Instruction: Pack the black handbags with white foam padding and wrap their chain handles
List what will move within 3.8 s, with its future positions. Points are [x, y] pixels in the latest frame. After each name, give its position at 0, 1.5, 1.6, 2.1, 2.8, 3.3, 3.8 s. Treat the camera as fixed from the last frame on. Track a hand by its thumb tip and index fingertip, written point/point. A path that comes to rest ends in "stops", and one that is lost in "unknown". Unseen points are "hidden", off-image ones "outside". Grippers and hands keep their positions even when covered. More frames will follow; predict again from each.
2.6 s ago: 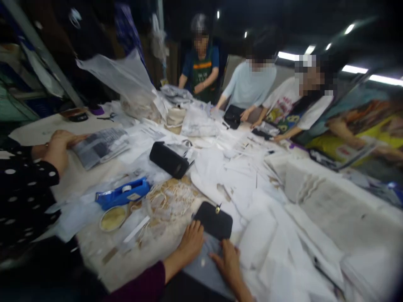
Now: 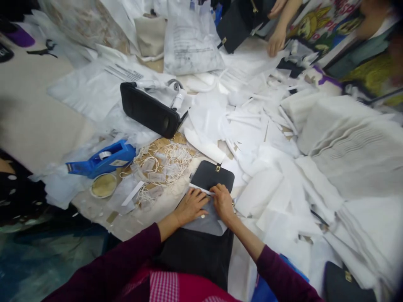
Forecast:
black handbag with gold clasp: [203, 220] [200, 243] [200, 246] [196, 249] [197, 250] [197, 246] [198, 240]
left hand: [208, 214]/[210, 201] [204, 224]/[203, 215] [203, 223]/[204, 214] [195, 239]/[200, 236] [192, 241]/[194, 242] [192, 237]/[192, 239] [186, 226]/[191, 228]
right hand: [215, 194]/[211, 193] [209, 220]/[207, 216] [209, 221]/[206, 217] [204, 224]/[204, 223] [202, 228]/[200, 226] [201, 226]/[200, 224] [195, 224]/[194, 222]

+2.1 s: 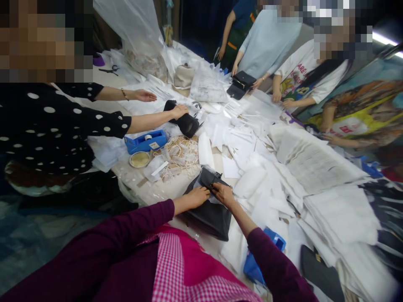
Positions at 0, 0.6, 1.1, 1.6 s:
left hand: [207, 199]/[210, 199] [205, 200]/[206, 201] [204, 199]/[204, 202] [201, 189]/[204, 192]
right hand: [214, 190]/[213, 191] [212, 194]/[209, 193] [211, 194]/[209, 194] [206, 192]/[205, 193]

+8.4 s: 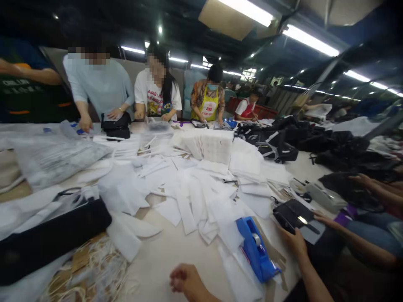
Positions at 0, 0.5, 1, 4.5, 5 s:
black handbag with gold clasp: [297, 220] [297, 220] outside [67, 208] [57, 202]
right hand: [169, 277]/[174, 274] [307, 281]/[296, 272] outside [30, 230]/[21, 225] [32, 210]/[19, 209]

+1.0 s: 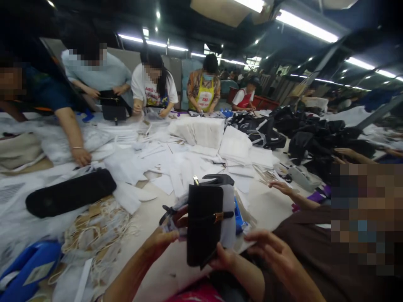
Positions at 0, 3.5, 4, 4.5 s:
black handbag with gold clasp: [209, 223] [81, 175] [74, 169] [65, 172]
right hand: [248, 245]/[245, 226] [56, 188]/[49, 185] [56, 173]/[47, 172] [59, 161]/[58, 148]

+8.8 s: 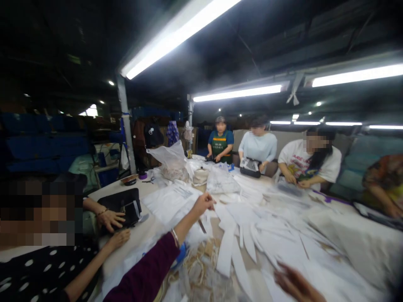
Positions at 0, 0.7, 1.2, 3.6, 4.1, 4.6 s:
brown hang tag with string: [202, 223] [272, 280] outside hidden hidden hidden
left hand: [216, 201]/[212, 200] [277, 258]/[268, 249] [286, 284]/[282, 277] [175, 268]/[189, 240] unknown
right hand: [280, 255]/[278, 242] [271, 280]/[258, 264] outside unknown

